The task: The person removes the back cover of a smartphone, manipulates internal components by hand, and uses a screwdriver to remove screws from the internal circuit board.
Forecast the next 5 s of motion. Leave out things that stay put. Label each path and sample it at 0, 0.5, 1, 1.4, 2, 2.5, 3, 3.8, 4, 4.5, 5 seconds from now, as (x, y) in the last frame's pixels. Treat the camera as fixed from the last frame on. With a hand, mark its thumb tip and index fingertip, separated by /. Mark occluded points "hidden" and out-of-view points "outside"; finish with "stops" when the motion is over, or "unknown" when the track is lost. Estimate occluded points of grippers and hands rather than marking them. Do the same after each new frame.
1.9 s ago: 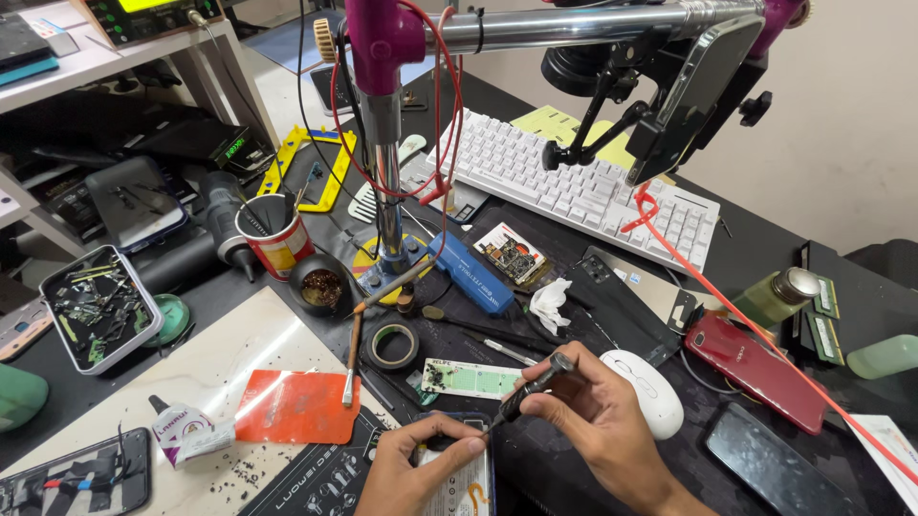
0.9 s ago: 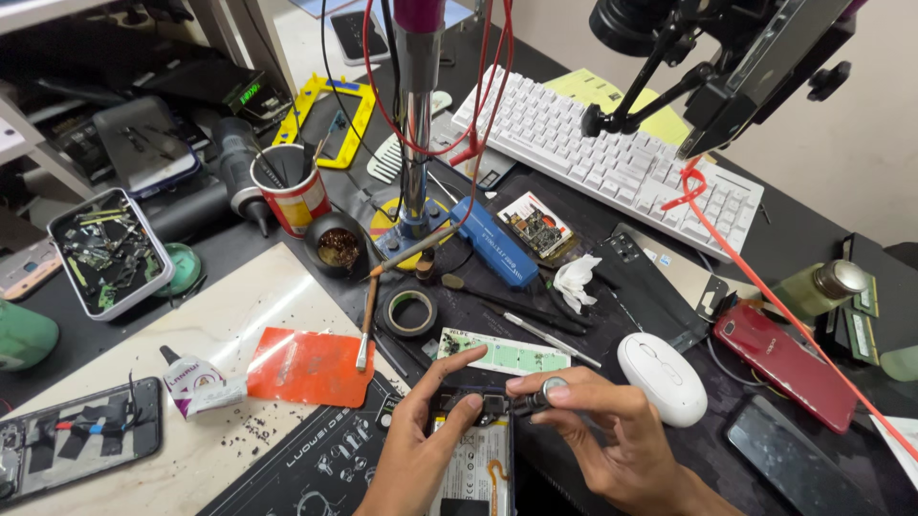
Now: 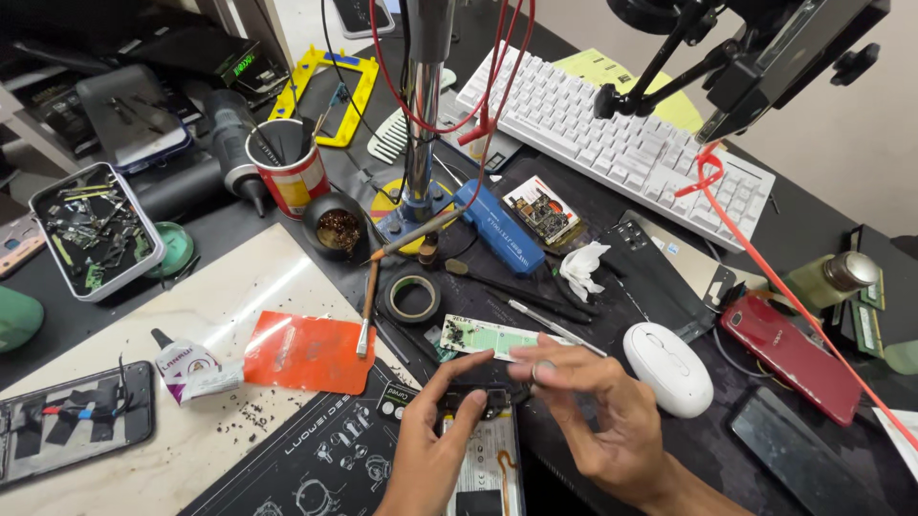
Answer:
opened blue smartphone with exposed white battery: (483, 459) (482, 453) (480, 453) (476, 444) (495, 470) (495, 465) (499, 468) (504, 463) (502, 464) (510, 457) (510, 464)
black precision screwdriver with silver cap: (528, 383) (530, 382) (539, 376) (542, 366) (574, 361) (579, 375) (563, 391) (548, 392) (540, 399) (546, 404) (549, 402)
left hand: (485, 398)/(494, 360) (482, 391)/(490, 357) (482, 388)/(489, 352) (475, 380)/(487, 354) (525, 422)/(528, 404) (522, 423)/(513, 418) (530, 434)/(517, 417) (516, 425)/(508, 360) (514, 425)/(506, 360) (518, 422)/(510, 364) (518, 428)/(514, 366)
right hand: (535, 403)/(553, 381) (542, 395)/(549, 377) (553, 387)/(559, 364) (563, 365)/(566, 343) (605, 352)/(626, 325) (603, 375)/(623, 351) (579, 398)/(598, 374) (557, 412)/(567, 393) (551, 418)/(559, 403) (527, 425)/(565, 401) (537, 412)/(562, 398)

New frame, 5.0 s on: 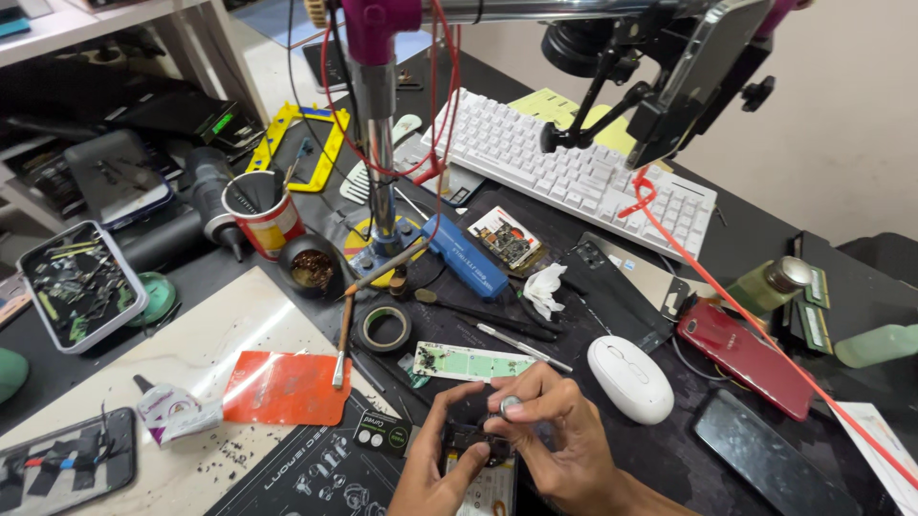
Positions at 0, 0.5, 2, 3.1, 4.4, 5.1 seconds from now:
opened blue smartphone with exposed white battery: (480, 483) (472, 482) (465, 475) (475, 488) (478, 492) (455, 473)
black precision screwdriver with silver cap: (502, 416) (493, 388) (514, 366) (478, 418) (468, 424) (529, 359)
left hand: (487, 447)/(480, 387) (478, 439)/(471, 382) (477, 420)/(478, 421) (490, 449)/(457, 372) (490, 445)/(462, 374) (469, 422)/(454, 360)
right hand: (493, 427)/(510, 410) (514, 389)/(522, 366) (542, 357)/(558, 331) (492, 430)/(497, 410) (478, 451)/(493, 421) (548, 362)/(558, 341)

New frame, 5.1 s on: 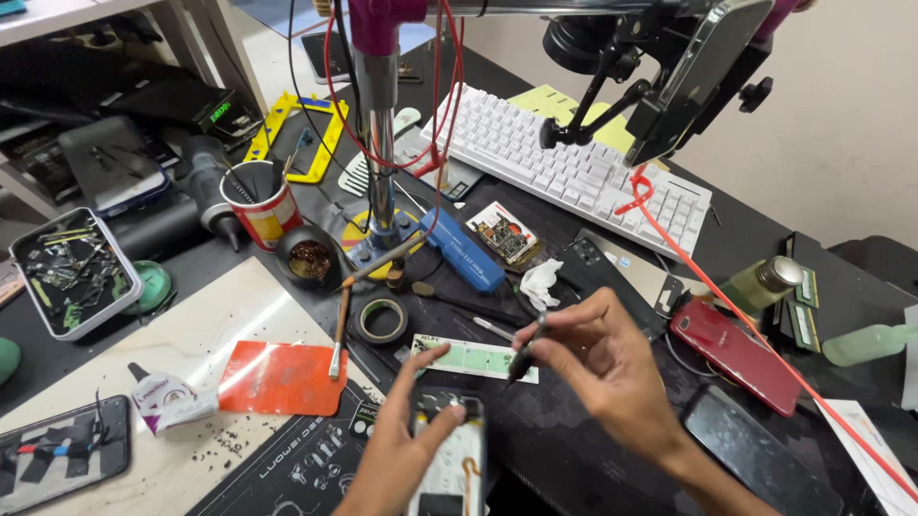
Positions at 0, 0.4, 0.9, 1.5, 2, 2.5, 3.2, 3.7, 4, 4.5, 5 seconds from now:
opened blue smartphone with exposed white battery: (449, 466) (437, 450) (462, 463) (466, 468) (467, 466) (465, 466) (468, 481) (476, 487) (478, 489) (480, 484) (427, 446)
black precision screwdriver with silver cap: (525, 354) (513, 382) (536, 361) (529, 364) (528, 369) (524, 375) (495, 406) (487, 404) (476, 416) (477, 427) (530, 356)
left hand: (464, 415)/(450, 354) (452, 392)/(463, 384) (487, 430)/(493, 416) (491, 434)/(493, 427) (487, 431)/(485, 430) (483, 425)/(480, 427) (494, 453)/(475, 365) (498, 463)/(476, 370) (499, 463)/(471, 376) (498, 458)/(479, 376) (445, 390)/(415, 319)
right hand: (544, 358)/(554, 336) (523, 374)/(527, 355) (555, 342)/(568, 316) (550, 348)/(563, 319) (548, 360)/(566, 333) (546, 376)/(563, 350) (512, 426)/(523, 401) (497, 424)/(507, 401) (481, 436)/(498, 414) (482, 436)/(495, 422) (529, 355)/(535, 326)

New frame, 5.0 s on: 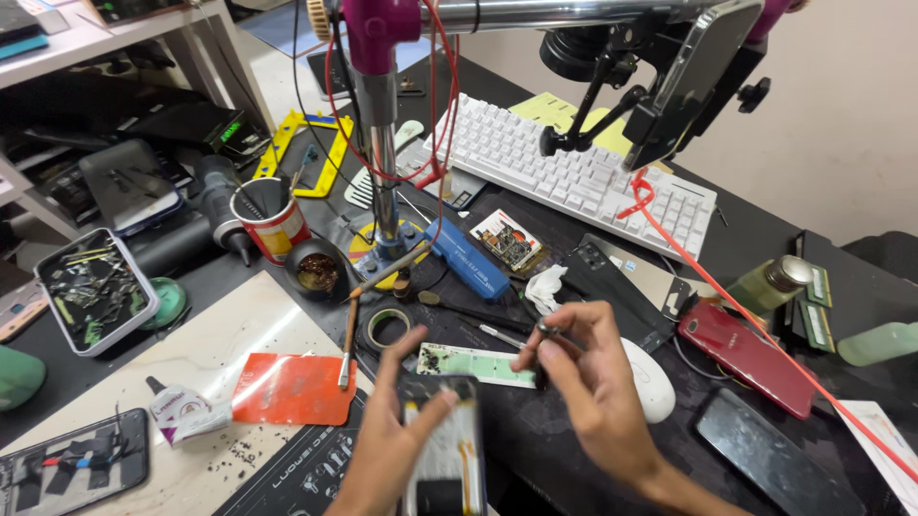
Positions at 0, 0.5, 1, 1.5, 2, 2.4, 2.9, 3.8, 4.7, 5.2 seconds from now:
opened blue smartphone with exposed white battery: (443, 449) (394, 397) (492, 426) (408, 388) (399, 384) (402, 386) (397, 381) (440, 429) (456, 440) (460, 438)
black precision screwdriver with silver cap: (544, 358) (498, 422) (555, 349) (548, 344) (536, 341) (538, 320) (521, 320) (519, 349) (506, 388) (521, 348)
left hand: (459, 393)/(429, 323) (349, 333)/(322, 301) (450, 381)/(469, 380) (397, 338)/(407, 329) (387, 332)/(392, 320) (388, 334)/(393, 323) (379, 331)/(363, 285) (463, 387)/(469, 394) (479, 400)/(493, 406) (482, 411)/(495, 412)
right hand: (542, 357)/(548, 328) (470, 435)/(467, 439) (527, 356)/(523, 379) (542, 341)/(523, 334) (518, 368)/(510, 348) (525, 334)/(513, 315) (512, 338)/(502, 317) (520, 368)/(509, 338) (508, 411)/(500, 382) (534, 372)/(507, 359)

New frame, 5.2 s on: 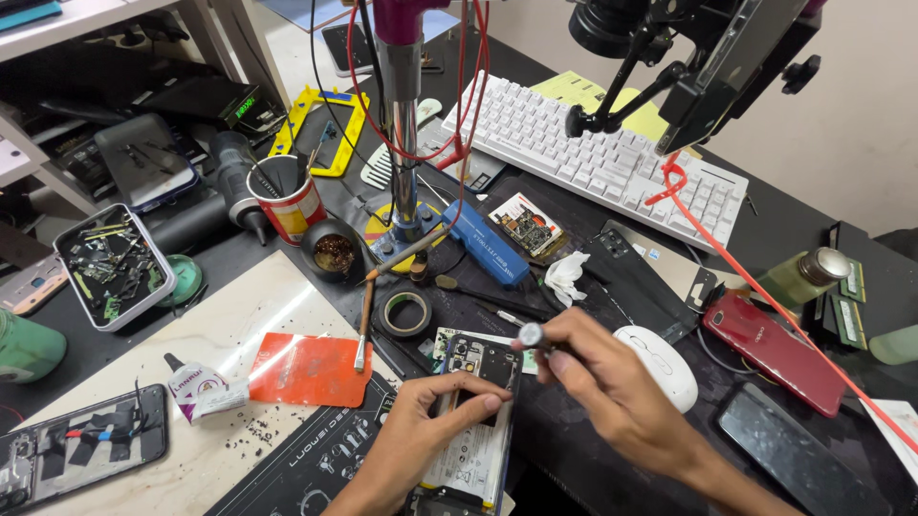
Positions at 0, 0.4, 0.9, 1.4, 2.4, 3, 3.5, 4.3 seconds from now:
opened blue smartphone with exposed white battery: (472, 430) (476, 432) (477, 429) (480, 435) (477, 436) (479, 436) (485, 435) (494, 444)
black precision screwdriver with silver cap: (536, 341) (538, 368) (542, 370) (543, 363) (546, 364) (542, 366) (542, 352) (542, 360)
left hand: (494, 404)/(506, 404) (497, 409)/(504, 409) (499, 409)/(502, 410) (508, 419)/(501, 418) (504, 419)/(502, 418) (504, 415)/(502, 418) (498, 413)/(477, 338) (501, 408)/(493, 366)
right hand: (549, 366)/(522, 352) (543, 383)/(532, 360) (538, 388)/(541, 364) (544, 383)/(546, 356) (545, 385)/(550, 356) (543, 387)/(545, 357) (553, 378)/(563, 317) (537, 390)/(560, 353)

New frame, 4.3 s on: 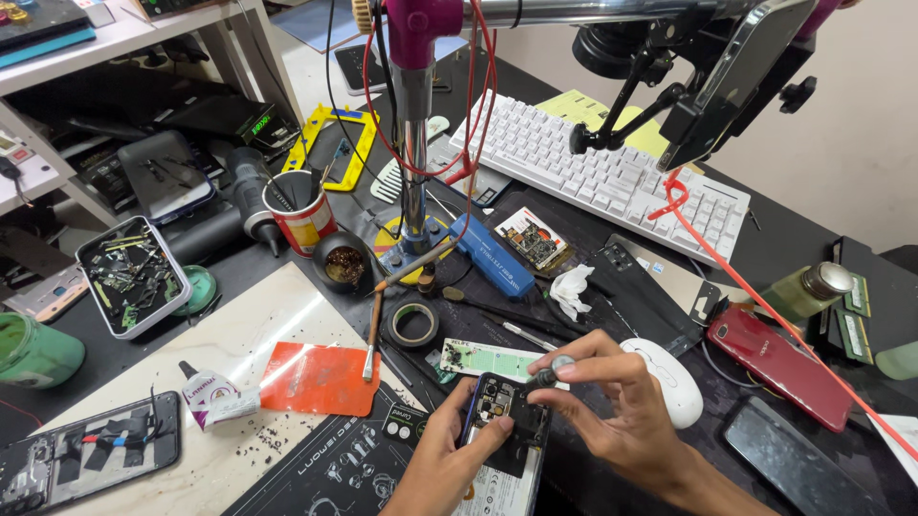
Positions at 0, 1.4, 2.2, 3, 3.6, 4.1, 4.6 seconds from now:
black precision screwdriver with silver cap: (549, 374) (539, 392) (550, 393) (550, 385) (543, 386) (540, 380) (551, 341)
left hand: (508, 422)/(500, 380) (521, 438)/(513, 432) (514, 435)/(509, 431) (511, 431)/(501, 369) (514, 437)/(504, 376) (512, 433)/(500, 373) (495, 421)/(482, 356)
right hand: (544, 404)/(566, 368) (548, 423)/(564, 380) (553, 425)/(585, 378) (559, 407)/(577, 379) (556, 403)/(570, 384) (548, 405)/(563, 381) (547, 369)/(555, 312)

